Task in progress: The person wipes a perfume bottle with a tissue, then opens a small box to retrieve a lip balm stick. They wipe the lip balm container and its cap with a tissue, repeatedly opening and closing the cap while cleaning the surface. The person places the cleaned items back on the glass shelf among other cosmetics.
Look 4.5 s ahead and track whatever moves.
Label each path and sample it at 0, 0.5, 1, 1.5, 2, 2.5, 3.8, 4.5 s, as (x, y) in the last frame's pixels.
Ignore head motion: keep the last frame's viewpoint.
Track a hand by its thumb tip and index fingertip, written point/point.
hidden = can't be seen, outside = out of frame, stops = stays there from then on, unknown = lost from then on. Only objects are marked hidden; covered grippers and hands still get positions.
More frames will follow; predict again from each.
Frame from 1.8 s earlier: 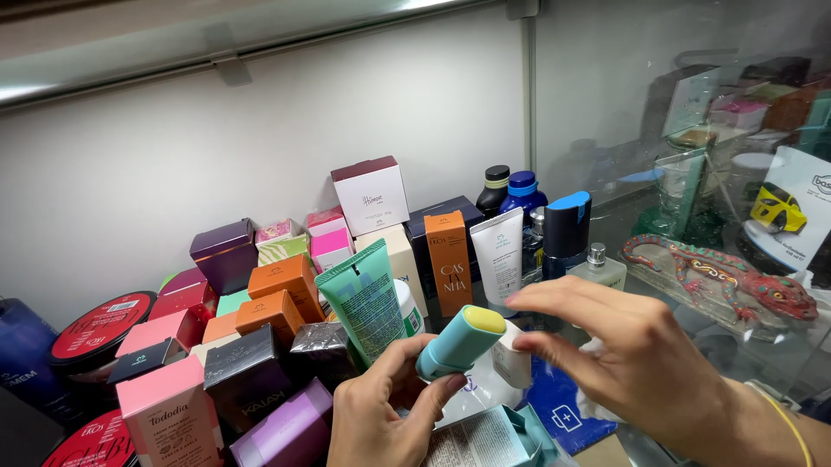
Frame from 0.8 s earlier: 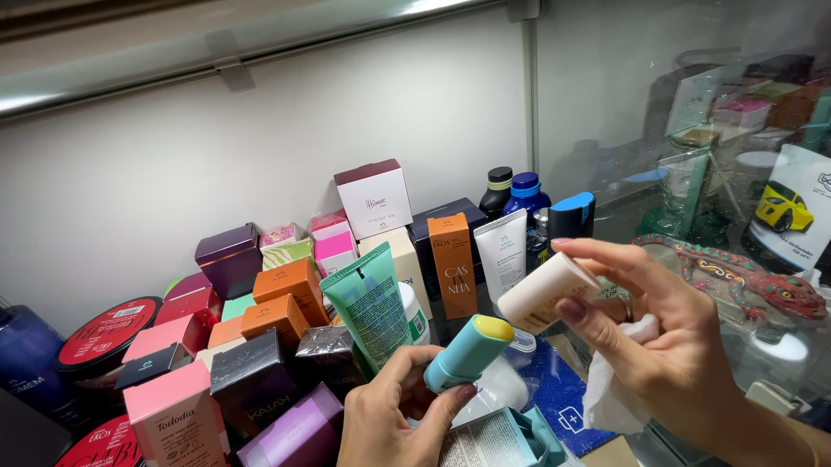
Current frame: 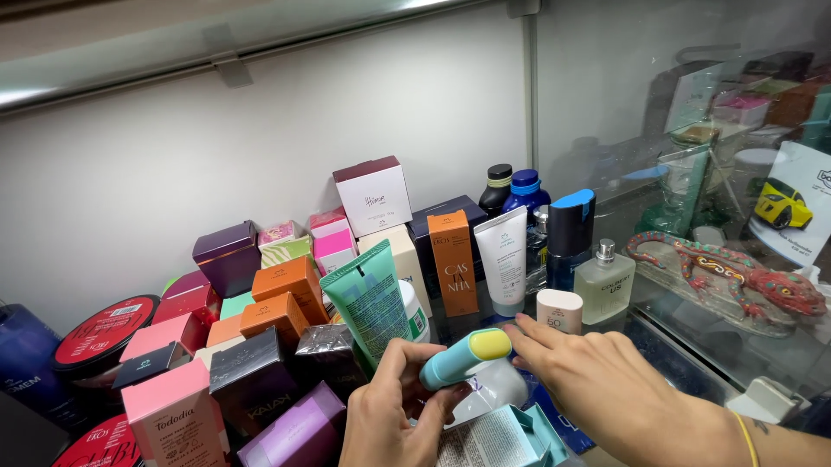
clear plastic inner cap: hidden hidden hidden (582, 379) (540, 319) (492, 339) stops
white tissue: hidden hidden hidden hidden (617, 378) (585, 374) hidden hidden
left hand: (463, 392)/(446, 361) (466, 392)/(446, 361) (466, 393)/(445, 362) (467, 392)/(445, 364) (467, 392)/(448, 364) (468, 393)/(449, 367) (476, 401)/(455, 382) (472, 397)/(452, 372)
right hand: (543, 368)/(505, 333) (542, 366)/(507, 345) (546, 406)/(531, 393) (582, 394)/(565, 370) (557, 334)/(547, 324) (509, 362)/(518, 353) (516, 366)/(494, 338) (559, 331)/(557, 284)

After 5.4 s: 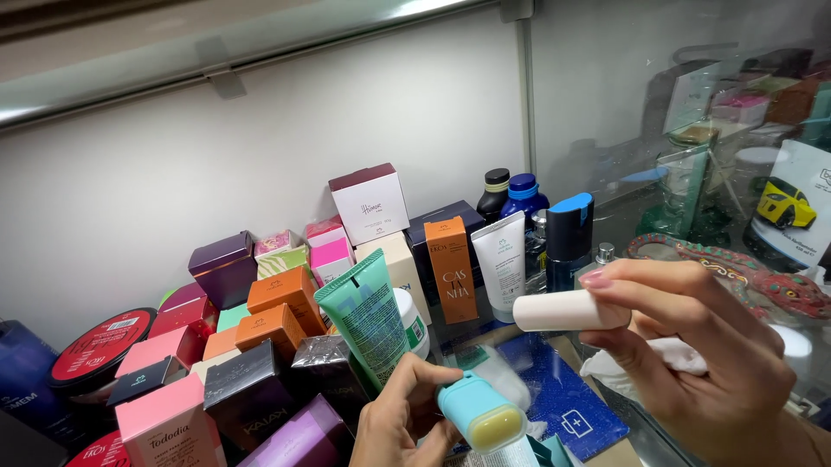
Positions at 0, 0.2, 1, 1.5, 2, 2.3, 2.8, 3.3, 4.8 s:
teal balm stick: (479, 410) (481, 408) (499, 402) (488, 402) (491, 409) (482, 374) (483, 373) (477, 383) (450, 391)
cream outer cap: (569, 311) (518, 347) (520, 344) (520, 344) (524, 354) (531, 341) (563, 299) (516, 334) (494, 367)
clear plastic inner cap: (496, 429) (499, 422) (525, 397) (510, 411) (513, 420) (505, 350) (508, 345) hidden hidden
white tissue: (645, 362) (632, 371) (581, 405) (599, 425) (611, 440) (617, 447) (622, 386) (620, 402) (543, 286)
left hand: (474, 416)/(460, 386) (475, 416)/(462, 386) (485, 431)/(484, 391) (477, 417)/(471, 384) (482, 420)/(472, 384) (485, 410)/(465, 392) (483, 409)/(462, 395) (487, 410)/(466, 396) (478, 411)/(468, 380)
right hand: (593, 330)/(597, 291) (536, 368)/(519, 345) (498, 437)/(486, 389) (537, 400)/(519, 339) (532, 392)/(514, 341) (552, 369)/(522, 334) (602, 302)/(582, 258) (554, 330)/(540, 293) (526, 300)/(523, 240)

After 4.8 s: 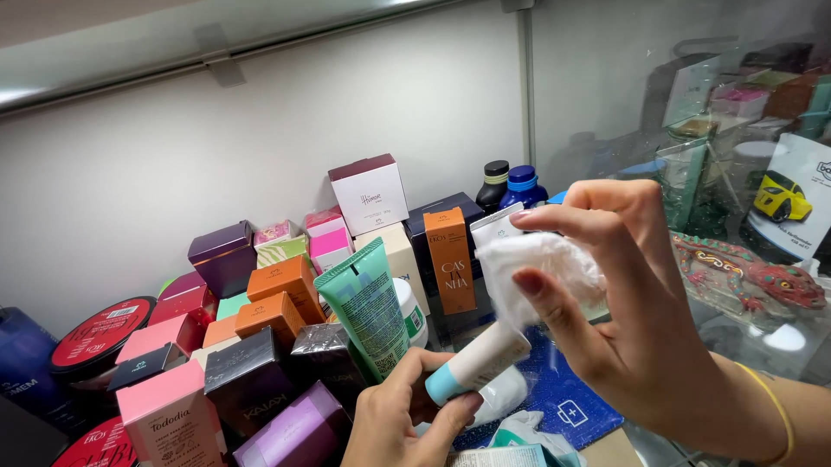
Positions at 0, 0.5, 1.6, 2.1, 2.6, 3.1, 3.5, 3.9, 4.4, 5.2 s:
teal balm stick: (447, 381) (425, 370) (451, 394) (443, 391) (434, 389) (432, 396) (415, 391) (454, 416) (450, 407) (443, 394)
cream outer cap: (490, 355) hidden (441, 355) (424, 333) (407, 318) (433, 345) (415, 324) (448, 375) (427, 336) (427, 332)
white tissue: (539, 275) (449, 297) (496, 332) (433, 338) (433, 324) (450, 287) (429, 319) (483, 347) (429, 385) (457, 349)
left hand: (474, 401)/(465, 371) (452, 375)/(457, 336) (470, 397)/(461, 346) (460, 393)/(458, 332) (417, 356)/(446, 323) (408, 342)/(449, 338) (405, 346)/(437, 315) (445, 377)/(473, 348) (425, 359)/(450, 328) (420, 350)/(456, 324)
right hand: (522, 290)/(520, 230) (479, 398)/(434, 373) (496, 347)/(461, 317) (474, 416)/(425, 397) (489, 404)/(427, 377) (530, 353)/(436, 335) (491, 404)/(425, 385) (502, 365)/(450, 328) (482, 464)/(438, 456) (526, 381)/(443, 361)

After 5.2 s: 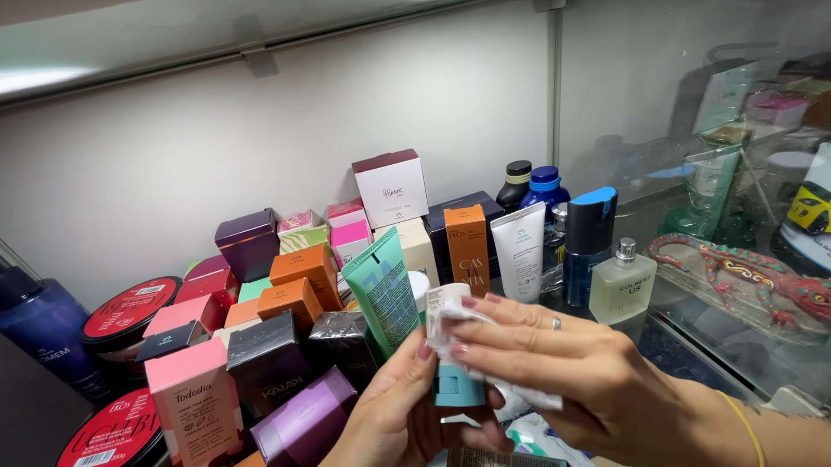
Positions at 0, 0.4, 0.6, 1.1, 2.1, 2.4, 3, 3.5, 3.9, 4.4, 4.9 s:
teal balm stick: (458, 387) (464, 365) (467, 353) (476, 320) (485, 362) hidden hidden hidden hidden hidden hidden
cream outer cap: (449, 320) (485, 344) (493, 353) (534, 309) (538, 344) (518, 354) (492, 389) (502, 406) (503, 395) hidden hidden
white tissue: (478, 340) (558, 312) (545, 345) (603, 326) (621, 363) (603, 348) (592, 413) (579, 396) (562, 392) (553, 389) (555, 384)
small teal carton: (504, 459) (504, 459) (504, 459) (504, 459) (462, 389) (478, 397) (478, 401) (480, 412) (483, 405) (482, 411) (486, 414)
left hand: (437, 342)/(474, 319) (462, 375)/(469, 323) (476, 385)/(481, 334) outside/(565, 464) (499, 419)/(465, 325) (517, 435)/(479, 333) (516, 430)/(484, 359) (480, 415)/(486, 387) (500, 411)/(482, 359) (509, 415)/(484, 379) (510, 412)/(491, 384)
right hand: (545, 376)/(463, 350) (561, 310)/(500, 296) (494, 376)/(474, 327) (522, 342)/(532, 293) (558, 368)/(535, 348) (556, 358)/(529, 319) (544, 422)/(509, 380) (522, 424)/(520, 395) (500, 421)/(515, 402) (494, 438)/(525, 416) (493, 423)/(524, 413)

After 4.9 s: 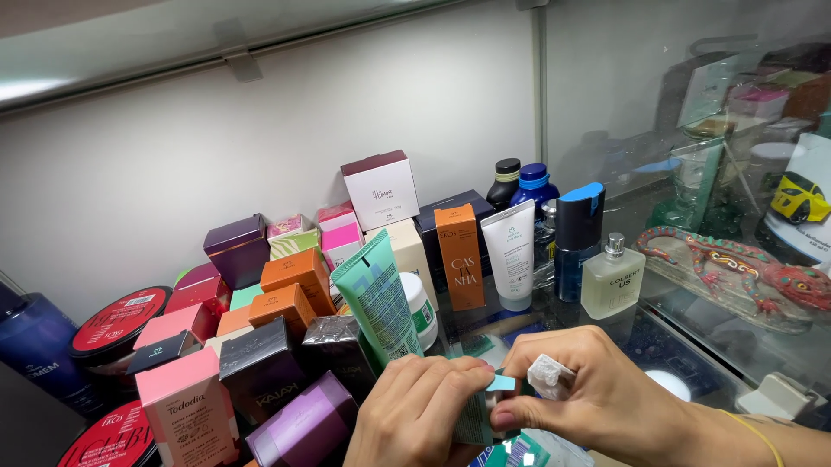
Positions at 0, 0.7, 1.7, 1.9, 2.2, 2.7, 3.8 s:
white tissue: (549, 376) (559, 376) (563, 375) (569, 385) (559, 400) (551, 433) (451, 401)
small teal carton: (480, 409) (481, 394) (485, 398) (477, 396) (459, 391) (450, 385) (455, 363)
left hand: (505, 406)/(486, 379) (497, 389)/(480, 365) (518, 418)/(486, 369) (512, 421)/(474, 358) (513, 421)/(450, 348) (504, 414)/(443, 334) (418, 338)/(461, 330)
right hand: (489, 417)/(520, 406) (497, 408)/(510, 385) (496, 394)/(493, 348) (498, 415)/(499, 350) (507, 400)/(478, 372) (502, 426)/(460, 369) (524, 465)/(463, 455)

